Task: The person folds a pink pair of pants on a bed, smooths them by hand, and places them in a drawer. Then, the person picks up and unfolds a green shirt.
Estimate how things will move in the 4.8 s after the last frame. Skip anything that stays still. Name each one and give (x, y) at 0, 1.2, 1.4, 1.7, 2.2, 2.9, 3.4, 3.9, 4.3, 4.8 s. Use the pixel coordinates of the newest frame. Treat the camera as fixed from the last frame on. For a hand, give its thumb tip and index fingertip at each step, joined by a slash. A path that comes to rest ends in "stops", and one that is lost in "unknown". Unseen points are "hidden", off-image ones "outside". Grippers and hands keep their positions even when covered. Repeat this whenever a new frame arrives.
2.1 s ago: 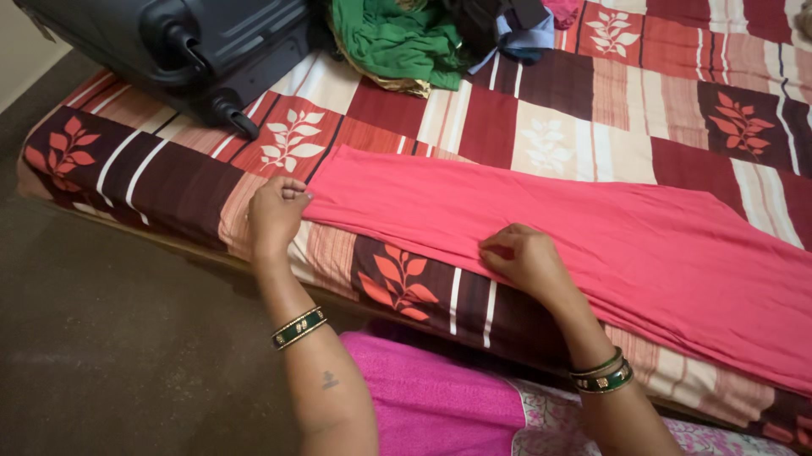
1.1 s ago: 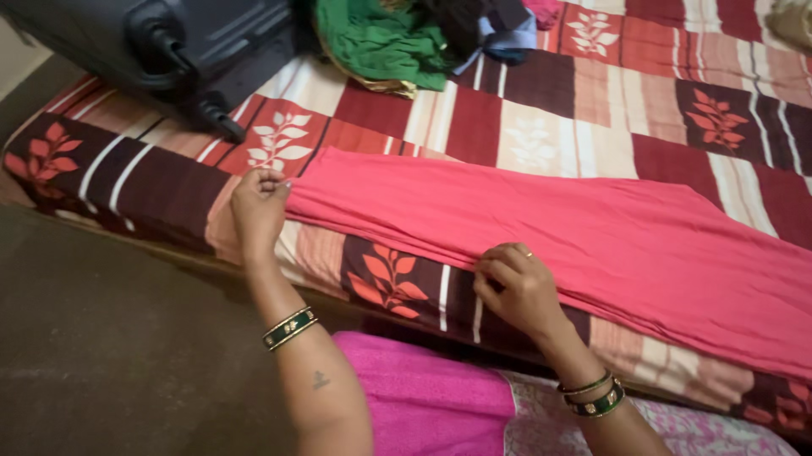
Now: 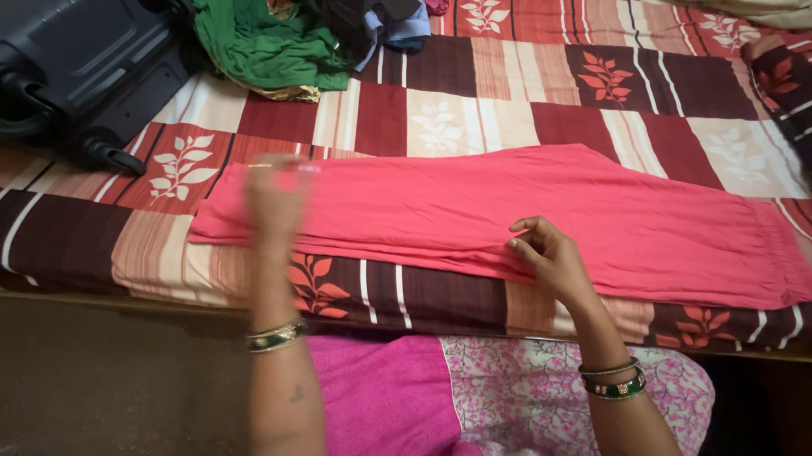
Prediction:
pink pants: (505, 218) (511, 217) (511, 218) (513, 217) (509, 217) (516, 217) (492, 218) (491, 209) stops
left hand: (309, 173)/(299, 165) (480, 245)/(476, 239) (478, 245)/(473, 242) (482, 249)/(477, 245) (481, 245)/(471, 241) (469, 246)/(468, 237) (209, 201)/(194, 195) (220, 198)/(216, 199) (207, 186)/(202, 200) (197, 189)/(182, 174)
right hand: (515, 242)/(512, 232) (514, 234)/(512, 226) (513, 235)/(512, 228) (511, 237)/(510, 230) (520, 237)/(522, 225) (501, 260)/(508, 253) (500, 287)/(501, 279) (515, 245)/(517, 237) (503, 275)/(499, 272) (355, 238)/(356, 232)

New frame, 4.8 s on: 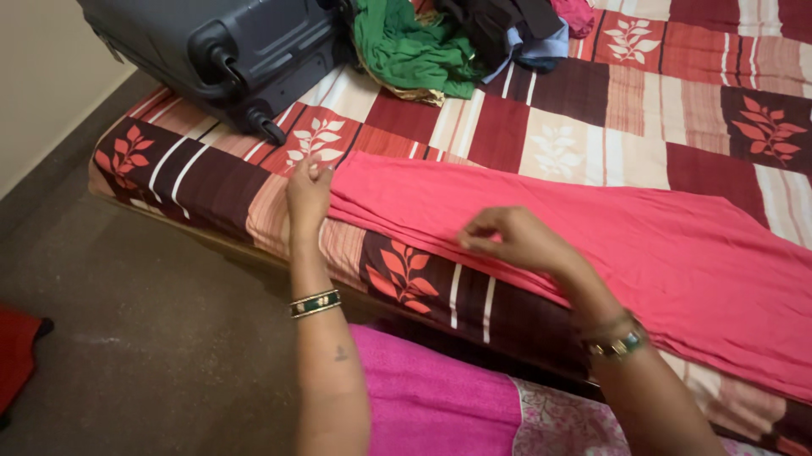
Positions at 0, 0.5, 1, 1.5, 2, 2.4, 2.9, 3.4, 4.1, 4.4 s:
pink pants: (601, 246) (570, 234) (566, 217) (518, 213) (495, 213) (545, 212) (562, 214) (583, 242) (587, 245) (579, 243)
left hand: (331, 169)/(322, 155) (340, 184)/(331, 175) (339, 179)/(334, 168) (327, 145)/(326, 153) (322, 143)/(319, 149) (316, 171)/(314, 174) (329, 187)/(320, 187) (326, 185)/(317, 185) (351, 160)/(342, 151) (343, 174)/(330, 157)
right hand: (464, 245)/(464, 240) (362, 173)/(338, 164) (369, 159)/(349, 159) (377, 125)/(382, 116) (366, 98)/(363, 96) (352, 142)/(345, 140) (383, 146)/(361, 131) (504, 281)/(507, 263) (466, 269)/(466, 250) (421, 226)/(414, 215)

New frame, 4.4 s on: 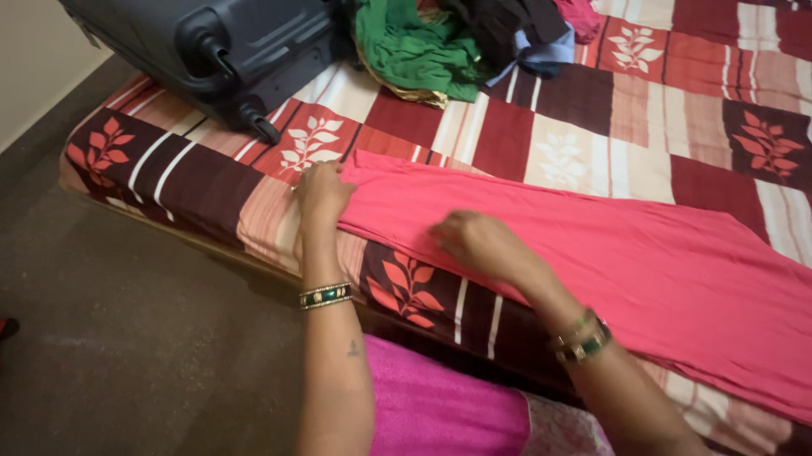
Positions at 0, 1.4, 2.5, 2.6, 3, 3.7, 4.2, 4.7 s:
pink pants: (604, 269) (541, 226) (561, 239) (566, 240) (585, 249) (634, 278) stops
left hand: (353, 185)/(339, 166) (327, 177)/(320, 183) (319, 193)/(316, 197) (318, 197)/(316, 203) (322, 199)/(309, 192) (417, 193)/(408, 169) (406, 192)/(387, 162) (500, 248)/(488, 195)
right hand: (438, 245)/(429, 233) (398, 107)/(387, 108) (357, 143)/(348, 137) (368, 155)/(355, 142) (358, 218)/(369, 186) (489, 231)/(513, 196) (691, 252)/(724, 228) (579, 276)/(589, 251)

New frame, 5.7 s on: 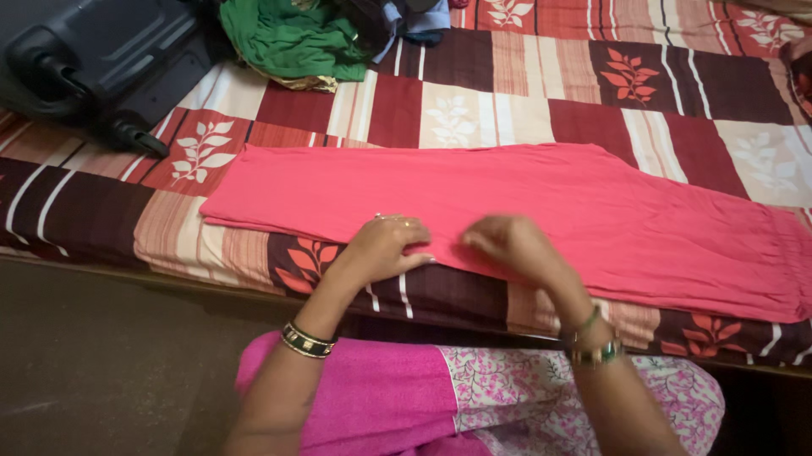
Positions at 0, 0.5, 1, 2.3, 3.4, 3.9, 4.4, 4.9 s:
left hand: (430, 263)/(424, 244) (430, 229)/(433, 209) (435, 224)/(436, 189) (305, 188)/(272, 166) (330, 159)/(288, 121) (367, 172)/(342, 143) (375, 168)/(359, 133) (332, 180)/(304, 154)
right hand: (468, 241)/(465, 235) (446, 153)/(448, 146) (446, 148)/(450, 145) (698, 250)/(728, 240) (446, 201)/(462, 174) (451, 203)/(464, 177) (413, 196)/(419, 184) (545, 175)/(569, 146)

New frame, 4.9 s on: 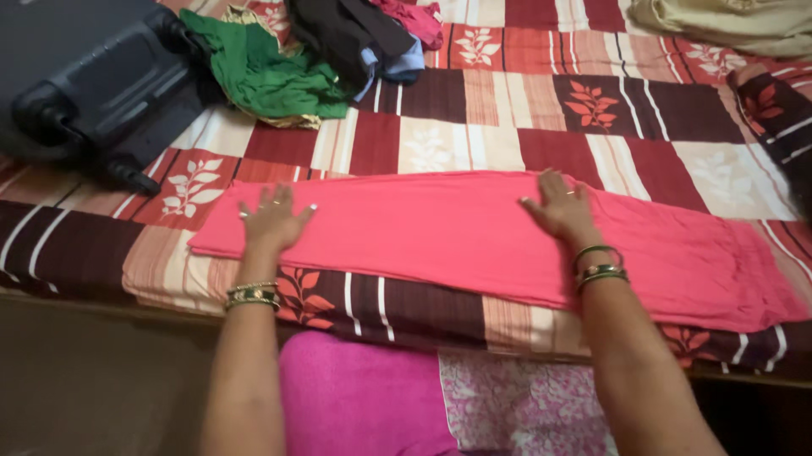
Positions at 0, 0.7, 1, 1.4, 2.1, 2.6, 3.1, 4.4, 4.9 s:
pink pants: (488, 233) (488, 233) (488, 233) (488, 233) (514, 237) (500, 241) (506, 249) (512, 247) (500, 257)
left hand: (319, 207)/(293, 184) (445, 240)/(410, 206) (539, 249)/(511, 206) (499, 249)/(470, 210) (547, 177)/(543, 161) (536, 253)/(535, 250) (544, 275)/(536, 272) (600, 267)/(564, 219) (549, 248)/(517, 205)
right hand: (519, 198)/(541, 170) (609, 252)/(644, 231) (566, 256)/(577, 245) (700, 264)/(743, 244) (707, 218)/(701, 210) (764, 289)/(764, 286) (760, 320)/(751, 312) (791, 260)/outside (655, 255)/(687, 241)

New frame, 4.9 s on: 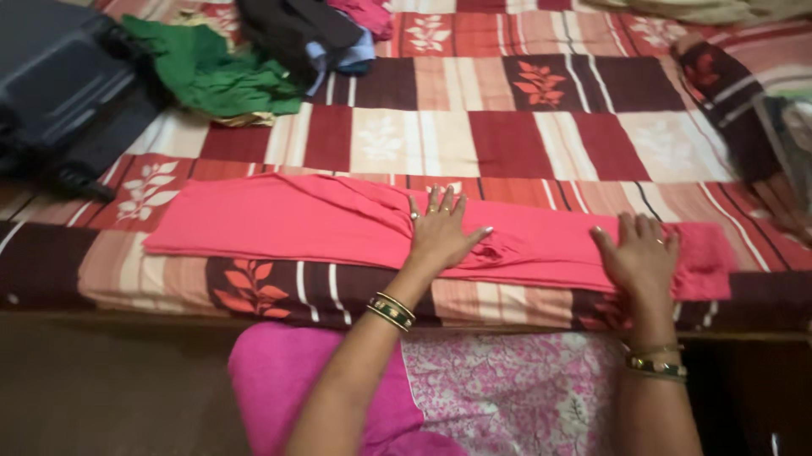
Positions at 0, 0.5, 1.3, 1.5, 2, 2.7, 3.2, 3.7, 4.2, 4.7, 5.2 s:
pink pants: (438, 234) (438, 234) (438, 234) (438, 234) (425, 235) (423, 231) (349, 227) (324, 210) (260, 218) (283, 218) (298, 221)
left hand: (491, 230)/(461, 190) (387, 212)/(364, 182) (475, 217)/(449, 167) (520, 261)/(504, 218) (514, 268)/(524, 240) (516, 291)/(518, 243) (310, 190)/(326, 176) (121, 208)/(160, 204) (204, 196)/(169, 197) (201, 210)/(172, 208) (184, 208)/(174, 212)
right hand: (593, 228)/(623, 213) (474, 223)/(487, 198) (493, 223)/(500, 204) (562, 234)/(580, 215) (641, 275)/(693, 292) (695, 220)/(702, 229) (414, 110)/(442, 67) (168, 195)/(176, 152) (352, 188)/(354, 177) (387, 215)/(388, 201) (410, 207)/(419, 212)

